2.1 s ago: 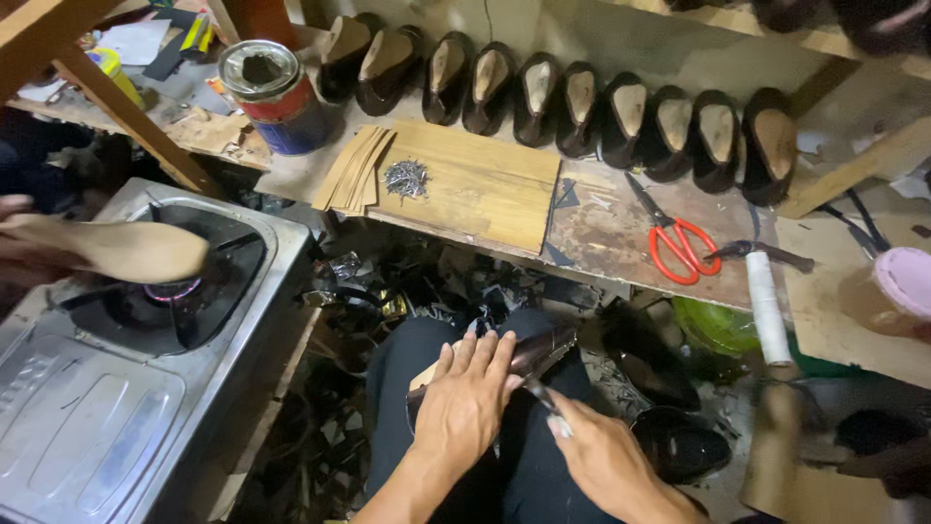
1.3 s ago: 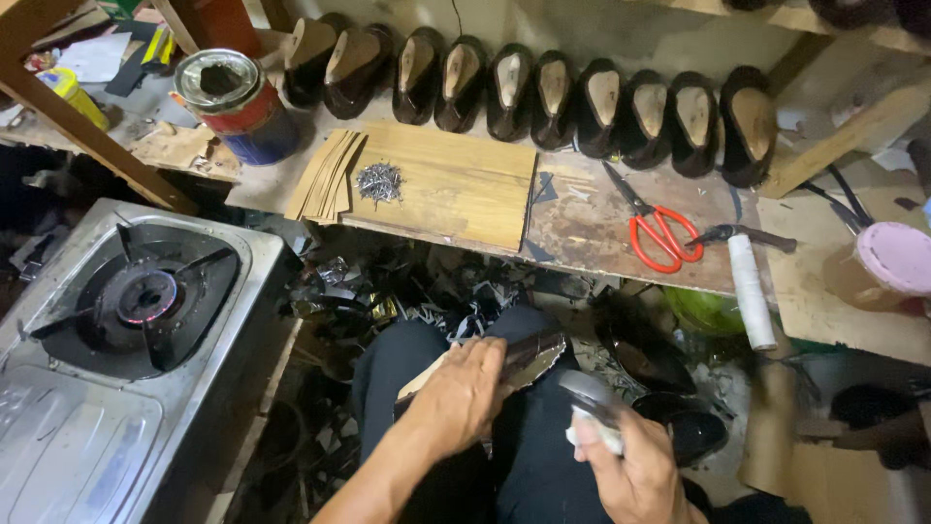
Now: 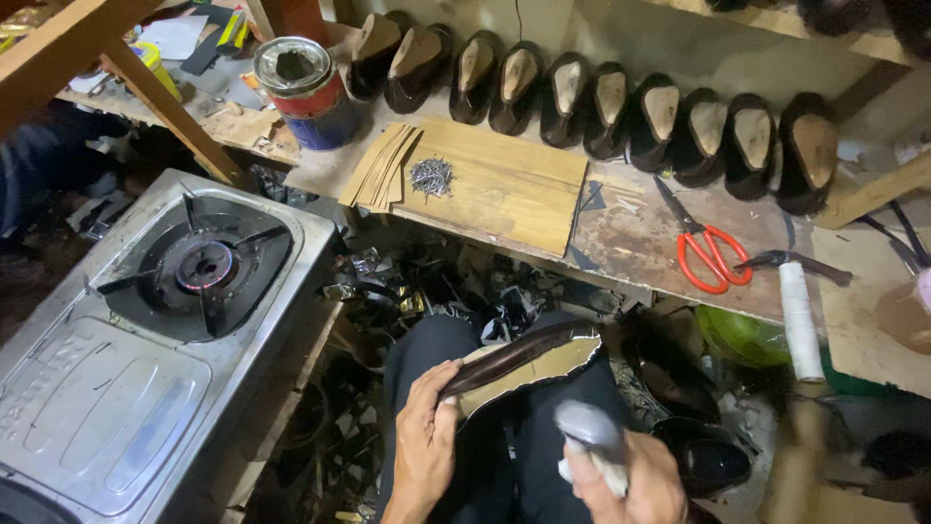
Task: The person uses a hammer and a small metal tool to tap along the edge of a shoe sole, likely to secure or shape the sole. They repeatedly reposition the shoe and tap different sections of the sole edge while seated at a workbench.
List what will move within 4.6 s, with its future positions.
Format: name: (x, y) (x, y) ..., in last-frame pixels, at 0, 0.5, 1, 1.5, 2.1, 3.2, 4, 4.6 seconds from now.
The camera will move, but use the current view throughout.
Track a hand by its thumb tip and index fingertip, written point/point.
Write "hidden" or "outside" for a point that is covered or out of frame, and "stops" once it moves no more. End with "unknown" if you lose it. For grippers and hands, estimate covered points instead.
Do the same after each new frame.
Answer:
dark brown shoe on a last with tan sole: (516, 365) (519, 363) (518, 366) (502, 431) (582, 467) (151, 273) (455, 441) (564, 475)
metal lasting pliers with white-wrapped handles: (589, 441) (518, 398) (591, 399) (615, 419) (617, 406) (611, 403) (644, 411) (594, 444)
left hand: (447, 403)/(455, 372) (444, 400)/(452, 369) (482, 433)/(452, 354) (458, 475)/(443, 392) (542, 457)/(577, 409) (183, 334)/(102, 288) (460, 432)/(401, 340) (575, 451)/(548, 380)
right hand: (561, 442)/(564, 412) (527, 421)/(537, 421) (587, 412)/(587, 428) (614, 434)/(598, 417) (612, 415)/(604, 403) (607, 416)/(599, 403) (625, 411)/(629, 389) (619, 474)/(592, 431)

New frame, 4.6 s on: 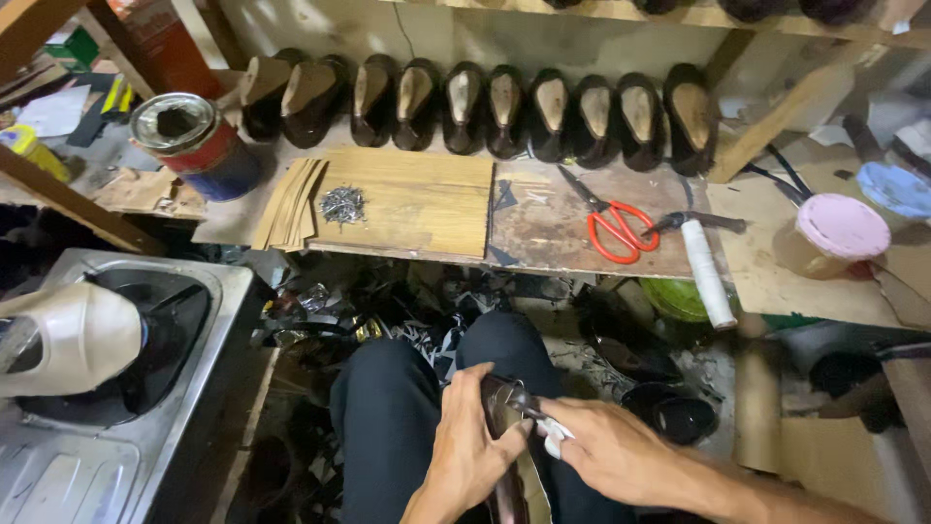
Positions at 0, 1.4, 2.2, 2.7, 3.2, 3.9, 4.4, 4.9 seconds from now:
dark brown shoe on a last with tan sole: (515, 454) (522, 459) (533, 479) (524, 480) (511, 469) (495, 454) (473, 457) (409, 411)
metal lasting pliers with white-wrapped handles: (538, 418) (558, 426) (566, 425) (568, 443) (542, 431) (603, 456) (501, 443) (461, 422)
left hand: (522, 429)/(486, 367) (516, 404)/(515, 367) (530, 408)/(526, 377) (515, 407)/(511, 385) (485, 407)/(499, 390) (452, 379)/(481, 391) (427, 389)/(456, 393) (396, 418)/(385, 380)
right hand: (564, 441)/(536, 406) (566, 448)/(553, 396) (585, 456)/(563, 399) (578, 463)/(563, 425) (549, 453)/(566, 451) (563, 472)/(563, 446) (511, 463)/(528, 456) (463, 440)/(457, 439)

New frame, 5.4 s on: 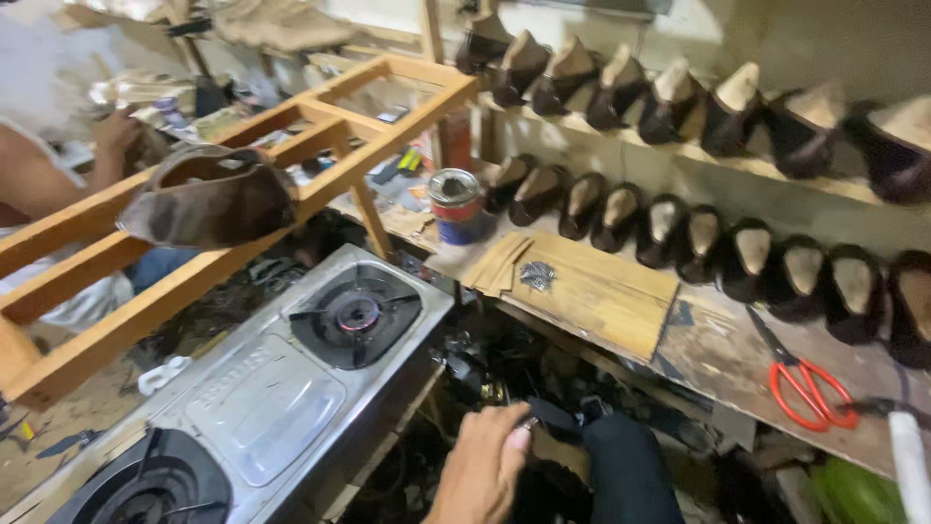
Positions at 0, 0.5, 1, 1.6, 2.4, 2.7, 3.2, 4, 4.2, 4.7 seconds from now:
dark brown shoe on a last with tan sole: (535, 429) (555, 466) (572, 496) (569, 492) (573, 501) (573, 502) (579, 487) (597, 484) stops
hammer with white-wrapped handle: (908, 454) (908, 454) (908, 454) (908, 454) (908, 454) (908, 454) (908, 454) (908, 454) (918, 439) (848, 446)
left hand: (523, 437)/(523, 407) (534, 466)/(537, 432) (550, 506)/(555, 468) (545, 491)/(545, 457) (543, 508)/(548, 480) (539, 507)/(545, 485) (509, 480)/(518, 455) (550, 523)/(546, 457) outside/(543, 462) (560, 523)/(535, 445)

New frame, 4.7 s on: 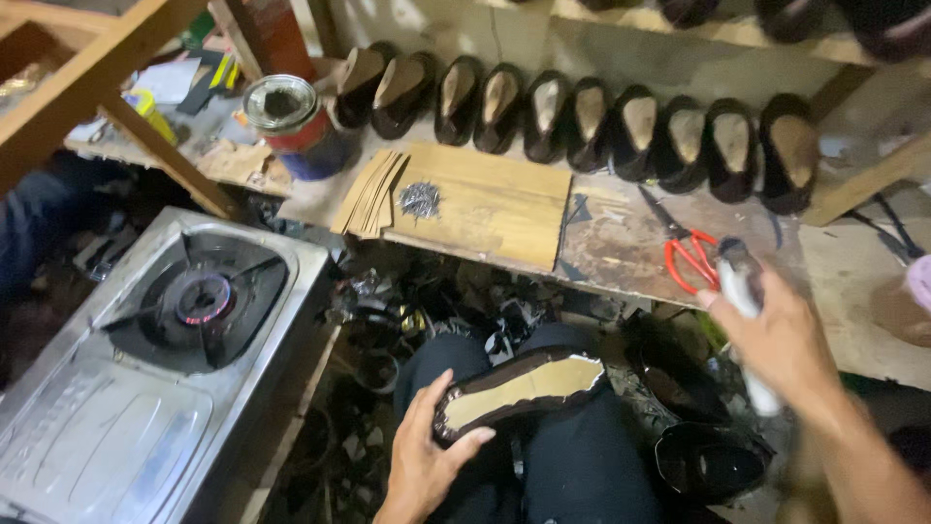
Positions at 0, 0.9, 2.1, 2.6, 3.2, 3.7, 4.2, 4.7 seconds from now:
dark brown shoe on a last with tan sole: (519, 390) (508, 390) (497, 375) (494, 363) (526, 365) (540, 379) (546, 383) (520, 372)
hammer with white-wrapped handle: (745, 313) (505, 428) (489, 430) (517, 406) (691, 417) (718, 457) (800, 459) (742, 368)
left hand: (486, 441)/(448, 373) (484, 429)/(443, 378) (479, 420)/(448, 370) (481, 413)/(450, 365) (518, 429)/(489, 342) (524, 436)/(494, 367) (522, 439)/(493, 366) (491, 397)/(493, 357)
right hand: (718, 317)/(748, 298) (517, 453)/(511, 412) (518, 452)/(515, 431) (522, 438)/(524, 425) (654, 455)/(653, 443) (637, 470)/(629, 434) (740, 457)/(748, 397) (713, 369)/(735, 348)

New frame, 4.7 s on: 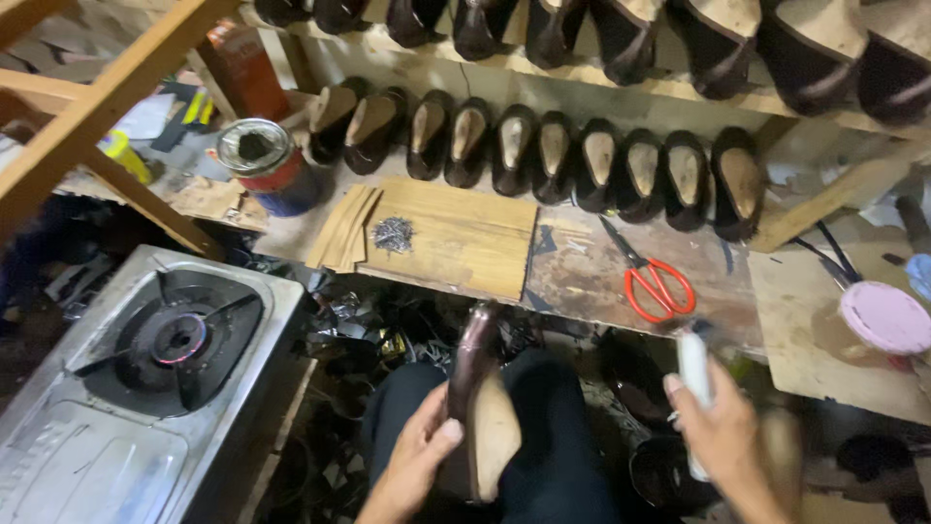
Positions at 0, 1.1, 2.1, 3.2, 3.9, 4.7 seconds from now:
dark brown shoe on a last with tan sole: (480, 408) (466, 427) (459, 418) stops
hammer with white-wrapped handle: (695, 386) (713, 320) stops
tan cardboard strip: hidden hidden (349, 229) (503, 345) (529, 394) (498, 401)
tan cardboard strip: hidden hidden hidden hidden (369, 221) (322, 213)
left hand: (461, 425)/(464, 383) (354, 287)/(342, 274) (317, 259)/(302, 242) (448, 401)/(457, 377) (351, 282)/(338, 265) (444, 453)/(437, 435)
right hand: (673, 386)/(692, 365) (524, 434)/(534, 396) (532, 406)/(531, 390) (550, 392)/(587, 328) (549, 387)/(557, 346) (524, 396)/(534, 351)

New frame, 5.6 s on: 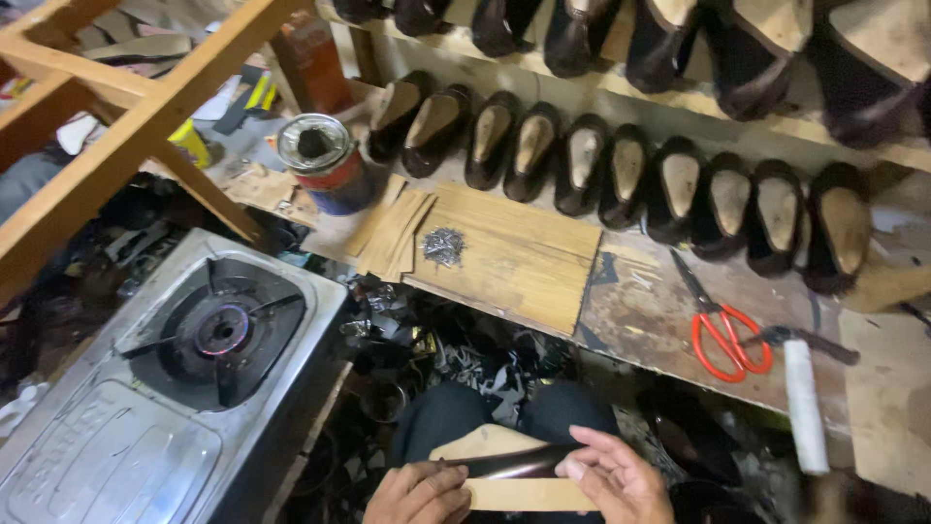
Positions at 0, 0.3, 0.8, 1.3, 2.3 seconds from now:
dark brown shoe on a last with tan sole: (498, 457) (498, 457) (504, 427) (507, 437) (523, 440)
hammer with white-wrapped handle: (803, 393) (803, 393) (803, 393) (803, 393) (799, 371)
tan cardboard strip: (527, 495) (589, 446) (510, 434) (514, 438) (522, 437)
left hand: (461, 506)/(464, 475) (460, 485)/(452, 439) (445, 420)/(456, 404) (463, 435)/(457, 411) (475, 437)/(464, 418)
right hand: (578, 467)/(580, 429) (643, 442)/(649, 408) (563, 419)/(564, 390) (566, 422)/(565, 395) (787, 379)/(809, 355)

